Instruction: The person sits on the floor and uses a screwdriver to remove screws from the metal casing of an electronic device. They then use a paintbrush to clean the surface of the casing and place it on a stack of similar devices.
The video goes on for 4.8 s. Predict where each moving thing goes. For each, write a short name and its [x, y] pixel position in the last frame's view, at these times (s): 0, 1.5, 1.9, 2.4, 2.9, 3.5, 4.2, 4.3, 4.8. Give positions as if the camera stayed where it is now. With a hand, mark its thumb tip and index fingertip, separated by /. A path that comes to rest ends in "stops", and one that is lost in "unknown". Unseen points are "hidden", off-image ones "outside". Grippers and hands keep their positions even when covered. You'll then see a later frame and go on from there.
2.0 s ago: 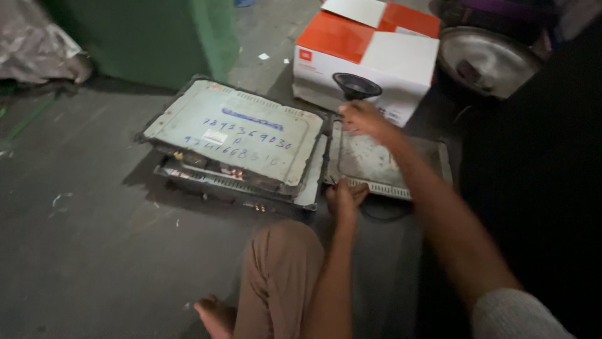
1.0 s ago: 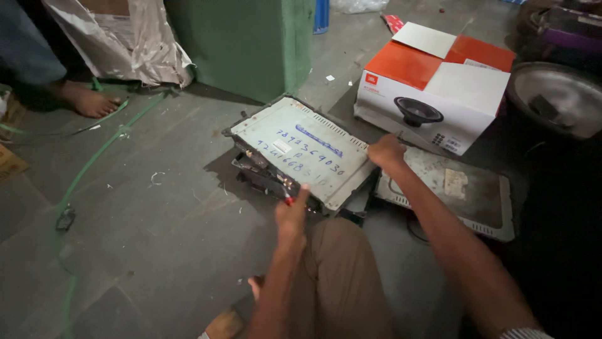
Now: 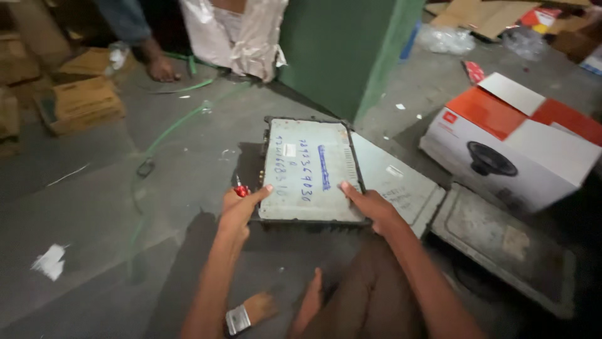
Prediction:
metal amplifier with blue handwritten numbers: [309, 172] [203, 257] [209, 254] [193, 264] [221, 262] [232, 272] [236, 266] [235, 261] [246, 258]
red-handled screwdriver: [241, 189] [91, 298] [85, 299] [57, 312] [100, 272] [115, 284] [165, 275] [166, 268] [126, 285]
black-handled paintbrush: [241, 317] [241, 317] [260, 312] [250, 193] [297, 215] [313, 237] [328, 242] [331, 237] [327, 259]
left hand: [269, 189]/[263, 183] [86, 283]/[86, 285] [84, 286]/[81, 288] [81, 292]/[70, 300] [114, 259]/[103, 268] [129, 271]/[124, 275] [176, 281]/[157, 274] [178, 281]/[157, 277] [137, 276]/[119, 281]
right hand: [342, 182]/[344, 196] [215, 301]/[221, 304] [232, 338]/[224, 325] [257, 205]/[253, 188] [293, 229]/[303, 214] [311, 248]/[316, 237] [305, 246]/[320, 235] [300, 245]/[321, 232] [293, 253]/[311, 246]

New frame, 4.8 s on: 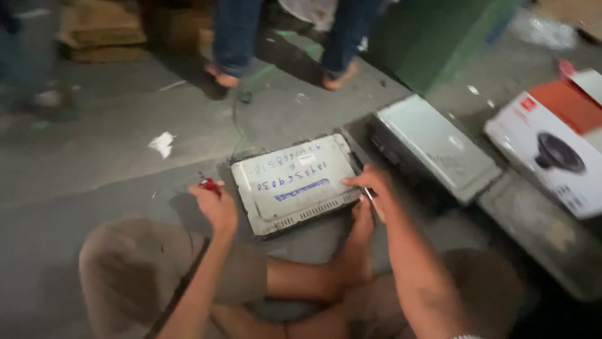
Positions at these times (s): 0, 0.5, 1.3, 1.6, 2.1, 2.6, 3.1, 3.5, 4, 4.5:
metal amplifier with blue handwritten numbers: [296, 184] [287, 197] [298, 181] [298, 181] [298, 181] [298, 181] [298, 181] [298, 181] [264, 231] [242, 244]
red-handled screwdriver: [209, 185] [150, 224] [204, 247] [181, 307] outside outside outside [157, 302] [208, 249] [185, 262]
black-handled paintbrush: [366, 190] [346, 184] [311, 226] [289, 241] [287, 233] [286, 231] [267, 265] [238, 253] [326, 206] [298, 189]
left hand: [218, 179]/[204, 181] [163, 218]/[154, 223] [221, 240]/[219, 250] [213, 292]/[212, 299] [195, 330]/outside outside outside [177, 302]/[172, 303] [211, 256]/[203, 249] [192, 260]/[182, 259]
right hand: [343, 179]/[354, 177] [334, 198]/[348, 185] [289, 235]/[283, 232] [270, 249]/[272, 233] [261, 243]/[260, 241] [265, 268]/[259, 263] [240, 303]/[235, 296] [237, 265]/[236, 256] [310, 194]/[317, 188] [301, 197]/[302, 192]

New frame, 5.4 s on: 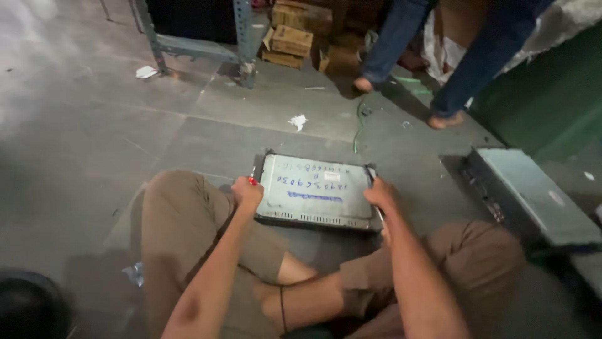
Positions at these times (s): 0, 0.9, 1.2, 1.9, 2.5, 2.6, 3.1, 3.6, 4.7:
metal amplifier with blue handwritten numbers: [315, 191] [314, 192] [310, 190] [318, 197] [322, 198] [319, 196] [313, 191] [297, 181] [297, 181]
red-handled screwdriver: [252, 180] [252, 183] [248, 184] [300, 200] [367, 178] [386, 187] [375, 194] [349, 194] [355, 197]
black-handled paintbrush: [379, 209] [379, 180] [383, 205] [409, 219] stops
left hand: [256, 185]/[251, 183] [255, 191]/[249, 188] [250, 190]/[243, 188] [306, 207]/[301, 198] [272, 209]/[257, 195] [264, 209]/[252, 195] [250, 196]/[247, 187] [276, 188]/[275, 184] [332, 210]/[345, 203]
right hand: [369, 191]/[374, 183] [378, 183]/[389, 183] [382, 189]/[398, 184] [308, 216]/[304, 199] [357, 183]/[364, 185] [373, 185]/[379, 191] [369, 198]/[374, 207] [347, 202]/[355, 193] [354, 204]/[352, 185]

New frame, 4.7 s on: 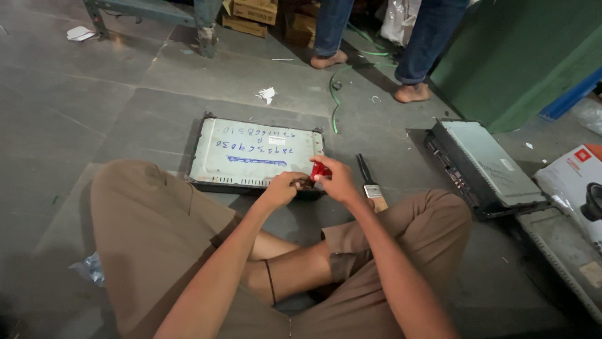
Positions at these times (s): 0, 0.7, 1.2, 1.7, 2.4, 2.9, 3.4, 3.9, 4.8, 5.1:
red-handled screwdriver: [317, 170] [320, 171] [311, 174] [313, 173] [318, 171] [320, 169] [309, 174] [227, 120] [184, 164] [180, 165]
black-handled paintbrush: [371, 186] [371, 186] [371, 186] [371, 186] [371, 186] [371, 186] [371, 186] [366, 176] [314, 168] [314, 160]
left hand: [295, 186]/[308, 178] [315, 181]/[316, 173] [316, 181]/[315, 176] [318, 180]/[311, 173] [309, 186]/[312, 173] [310, 186]/[306, 171] [311, 186]/[307, 170] [231, 140]/[233, 126] [180, 141]/[181, 143] [193, 166]/[187, 162]
right hand: [316, 177]/[314, 159] [314, 169]/[316, 164] [316, 170]/[306, 166] [320, 171]/[315, 160] [318, 172]/[313, 162] [314, 174]/[316, 159] [325, 163]/[322, 155] [359, 185]/[365, 180] [311, 165]/[310, 159] [309, 163]/[310, 159]

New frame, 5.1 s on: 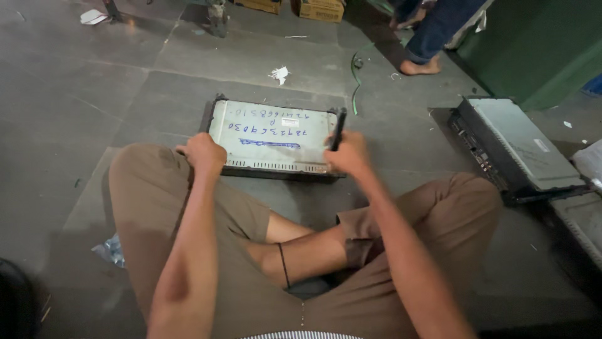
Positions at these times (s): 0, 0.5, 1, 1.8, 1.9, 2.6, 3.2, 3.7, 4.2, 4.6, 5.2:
red-handled screwdriver: [196, 148] [190, 150] [185, 152] [213, 155] [210, 155] [211, 153] [209, 154] [209, 154] [209, 157] [212, 147] [210, 147]
black-handled paintbrush: [334, 143] [312, 145] [319, 149] [229, 138] [226, 132] [241, 109] [239, 88] [254, 95] [253, 94] [263, 111] [258, 122]
left hand: [209, 148]/[203, 143] [219, 145]/[207, 128] [211, 135]/[197, 129] [202, 132]/[202, 129] [202, 134]/[201, 129] [202, 134]/[199, 128] [203, 135]/[202, 135] [201, 133]/[203, 130] [202, 133]/[202, 137] [203, 129]/[208, 129] [203, 127]/[206, 126]
right hand: [328, 146]/[329, 141] [306, 149]/[311, 142] [317, 150]/[319, 142] [222, 135]/[226, 129] [222, 129]/[224, 122] [253, 87]/[256, 90] [248, 89]/[252, 91] [249, 93]/[252, 92] [249, 93]/[249, 88] [256, 105]/[256, 103] [279, 91]/[277, 108]

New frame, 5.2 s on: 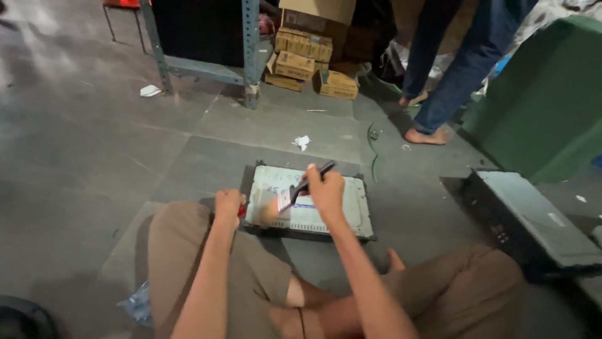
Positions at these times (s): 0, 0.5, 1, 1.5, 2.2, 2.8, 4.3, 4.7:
black-handled paintbrush: [292, 194] [320, 214] [323, 202] [274, 207] [286, 205] [316, 206] [362, 214] [333, 217]
left hand: [237, 193]/[239, 193] [241, 196]/[242, 194] [238, 198]/[237, 195] [239, 199]/[233, 196] [239, 201]/[236, 200] [240, 203]/[236, 200] [241, 209]/[238, 207] [241, 207]/[241, 207]
right hand: [308, 168]/[306, 181] [303, 197]/[314, 199] [322, 187]/[323, 190] [290, 190]/[283, 198] [297, 185]/[301, 191] [310, 213]/[317, 212] [360, 226]/[363, 221] [325, 221]/[332, 215]

